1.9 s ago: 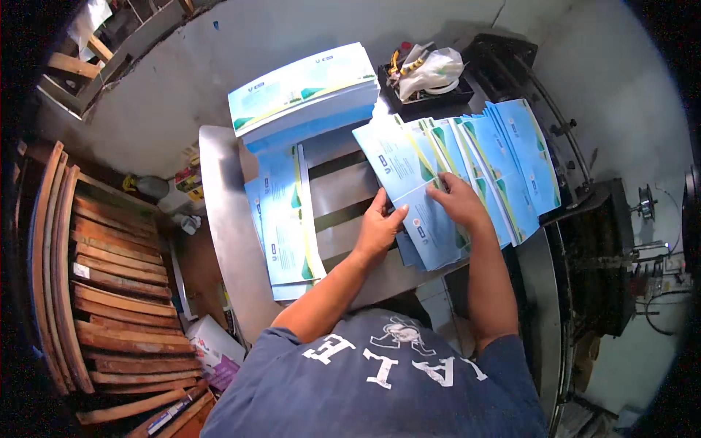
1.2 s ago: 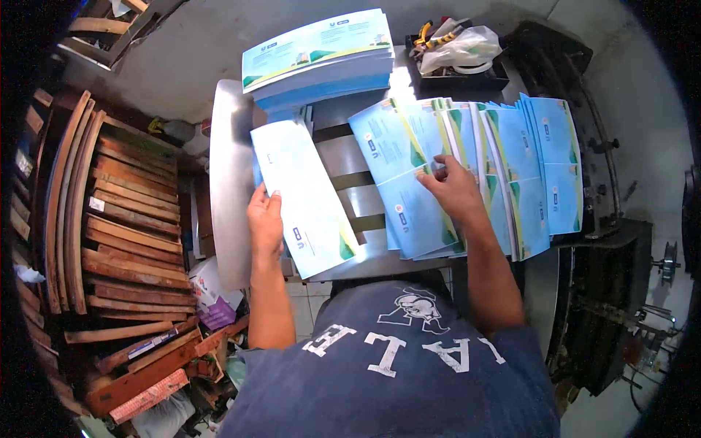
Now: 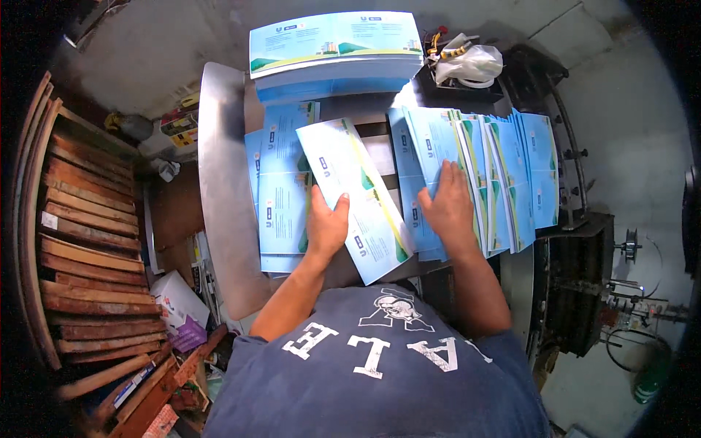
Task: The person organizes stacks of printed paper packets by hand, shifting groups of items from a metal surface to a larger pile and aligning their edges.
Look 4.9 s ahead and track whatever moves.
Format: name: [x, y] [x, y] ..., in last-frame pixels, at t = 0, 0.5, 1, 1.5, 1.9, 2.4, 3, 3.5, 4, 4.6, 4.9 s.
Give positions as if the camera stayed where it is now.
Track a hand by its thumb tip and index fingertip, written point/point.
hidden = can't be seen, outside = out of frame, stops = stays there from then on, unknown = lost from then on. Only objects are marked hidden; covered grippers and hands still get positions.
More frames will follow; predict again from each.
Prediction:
bundle of blue printed booklets: [355, 199] [387, 193] [373, 195] [365, 198] [383, 195] [367, 196] [366, 195] [370, 194] [398, 192] [385, 187] [388, 163]
left hand: [344, 195]/[330, 184] [380, 180]/[378, 159] [359, 184]/[359, 165] [350, 188]/[356, 176] [374, 191]/[359, 168] [360, 188]/[357, 182] [360, 188]/[361, 185] [364, 188]/[359, 187] [400, 178]/[391, 177] [379, 170]/[375, 165] [368, 162]/[361, 145]
right hand: [427, 190]/[451, 160] [470, 181]/[476, 161] [437, 182]/[453, 165] [383, 212]/[409, 171] [435, 193]/[439, 178] [434, 189]/[454, 167] [405, 202]/[422, 174] [436, 193]/[460, 161] [463, 191]/[472, 151] [407, 175]/[427, 160] [421, 175]/[415, 162]

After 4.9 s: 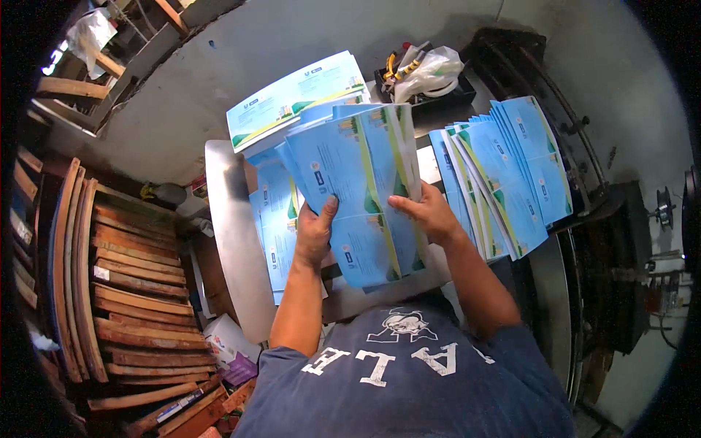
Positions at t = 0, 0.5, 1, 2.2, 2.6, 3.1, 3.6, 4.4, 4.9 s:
bundle of blue printed booklets: [359, 197] [372, 198] [383, 205] [415, 274] [419, 274] [406, 262] [412, 230] [379, 250] [380, 255]
left hand: [337, 201]/[335, 186] [330, 200]/[335, 192] [361, 269]/[353, 235] [391, 286]/[371, 245] [396, 287]/[371, 241] [394, 291]/[362, 238] [386, 272]/[369, 234] [364, 280]/[358, 223] [362, 282]/[361, 240]
right hand: [391, 201]/[391, 189] [419, 186]/[415, 167] [408, 264]/[406, 214] [473, 310]/[499, 247] [482, 313]/[507, 253] [460, 307]/[472, 248] [425, 276]/[425, 224] [424, 292]/[424, 220] [429, 282]/[434, 215]

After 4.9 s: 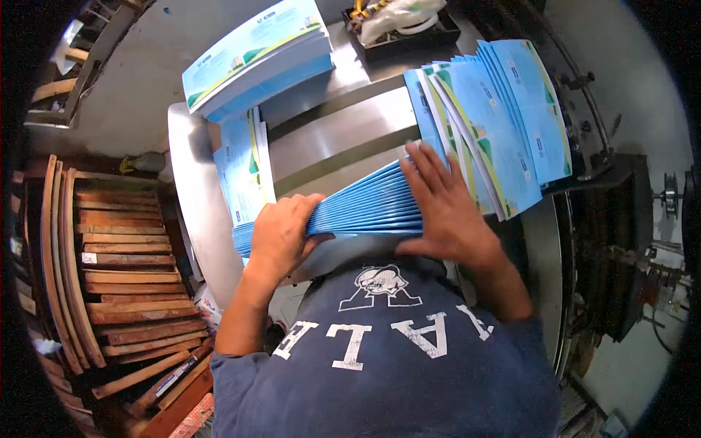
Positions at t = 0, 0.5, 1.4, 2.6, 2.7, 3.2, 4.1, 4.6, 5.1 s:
bundle of blue printed booklets: [342, 210] [344, 216] [348, 234] [351, 232] [352, 231] [350, 229] [350, 230] [348, 231] [351, 236]
left hand: [325, 241]/[320, 195] [283, 242]/[279, 222] [299, 284]/[247, 234] [367, 243]/[335, 187] [358, 232]/[332, 187] [346, 219]/[332, 181] [357, 241]/[360, 201] [356, 237]/[354, 213] [352, 246]/[358, 232]
right hand: [399, 241]/[403, 165] [424, 218]/[418, 196] [408, 250]/[428, 174] [432, 236]/[424, 208] [433, 239]/[427, 218] [417, 223]/[414, 212] [410, 220]/[405, 191] [407, 213]/[410, 207] [433, 218]/[427, 222]

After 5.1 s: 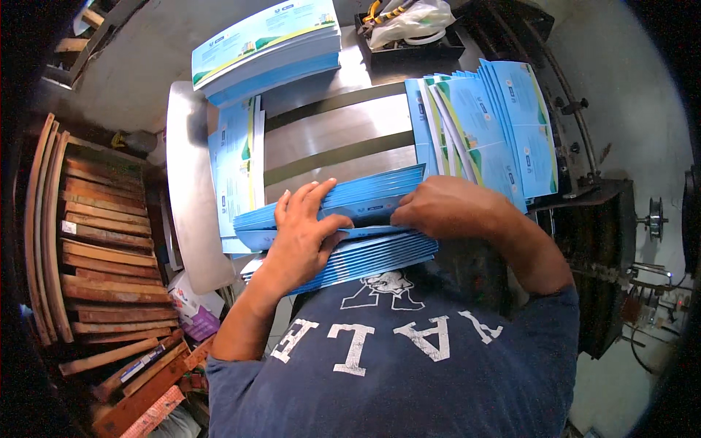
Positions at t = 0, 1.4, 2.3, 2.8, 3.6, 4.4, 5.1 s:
light blue printed booklet: [356, 232] [359, 232] [360, 228] [359, 228] [416, 64] [245, 161] [245, 161]
left hand: [337, 240]/[345, 226] [338, 243]/[345, 227] [338, 247]/[342, 231] [338, 242]/[347, 221] [357, 255]/[332, 188] [335, 246]/[336, 207] [331, 245]/[324, 224]
right hand: [421, 220]/[414, 223] [408, 205]/[410, 198] [408, 215]/[396, 212] [407, 189]/[410, 173] [557, 54]/[559, 37] [413, 247]/[396, 177] [391, 238]/[399, 215]

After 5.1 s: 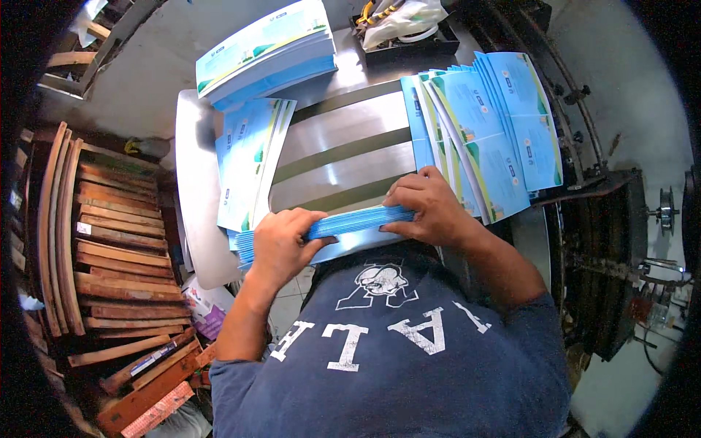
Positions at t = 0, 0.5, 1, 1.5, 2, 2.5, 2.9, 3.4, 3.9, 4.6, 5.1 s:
bundle of blue printed booklets: [340, 226] [331, 229] [338, 229] [331, 225] [322, 238] [316, 248] [292, 224] [357, 354] [384, 394] [396, 380] [400, 386]
left hand: [330, 239]/[323, 218] [262, 266]/[250, 235] [286, 261]/[258, 234] [279, 252]/[259, 232] [268, 239]/[265, 232] [273, 246]/[264, 234] [230, 225]/[220, 200] [368, 357]/[383, 345] [392, 407]/[419, 409] [402, 376]/[416, 372] [401, 402]/[414, 393]
right hand: [387, 232]/[395, 210] [402, 239]/[392, 192] [396, 236]/[414, 176] [386, 229]/[395, 187] [368, 220]/[394, 203] [326, 194]/[342, 158] [296, 224]/[333, 216] [375, 373]/[376, 368] [384, 410]/[389, 406] [397, 391]/[391, 389] [361, 385]/[366, 388]

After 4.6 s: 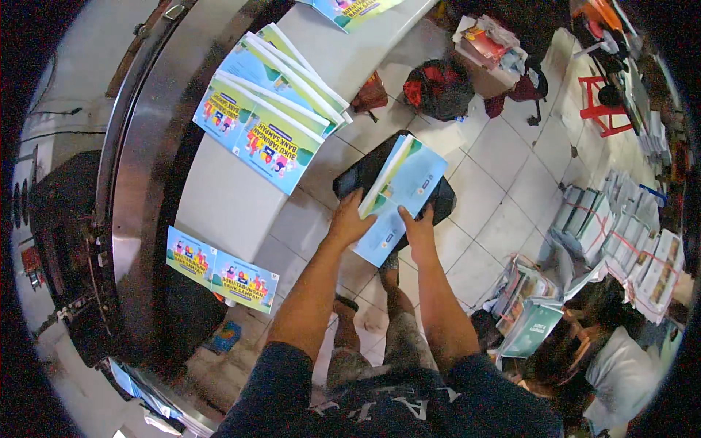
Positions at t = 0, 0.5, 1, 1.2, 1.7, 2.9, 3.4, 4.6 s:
bundle of blue printed booklets: [399, 200] [405, 185] [405, 185] [405, 185] hidden hidden hidden hidden
light blue printed booklet: [148, 389] [148, 389] [148, 389] [148, 389] [156, 387] outside outside outside
left hand: [373, 217]/[359, 193] [397, 213]/[379, 186] [242, 423]/[234, 415] [209, 427]/[209, 419] [171, 398]/[177, 394] outside outside outside
right hand: [400, 207]/[416, 200] [449, 233]/[451, 218] [371, 298]/[374, 282] [178, 363]/[167, 347] [159, 378]/[144, 359] outside outside outside

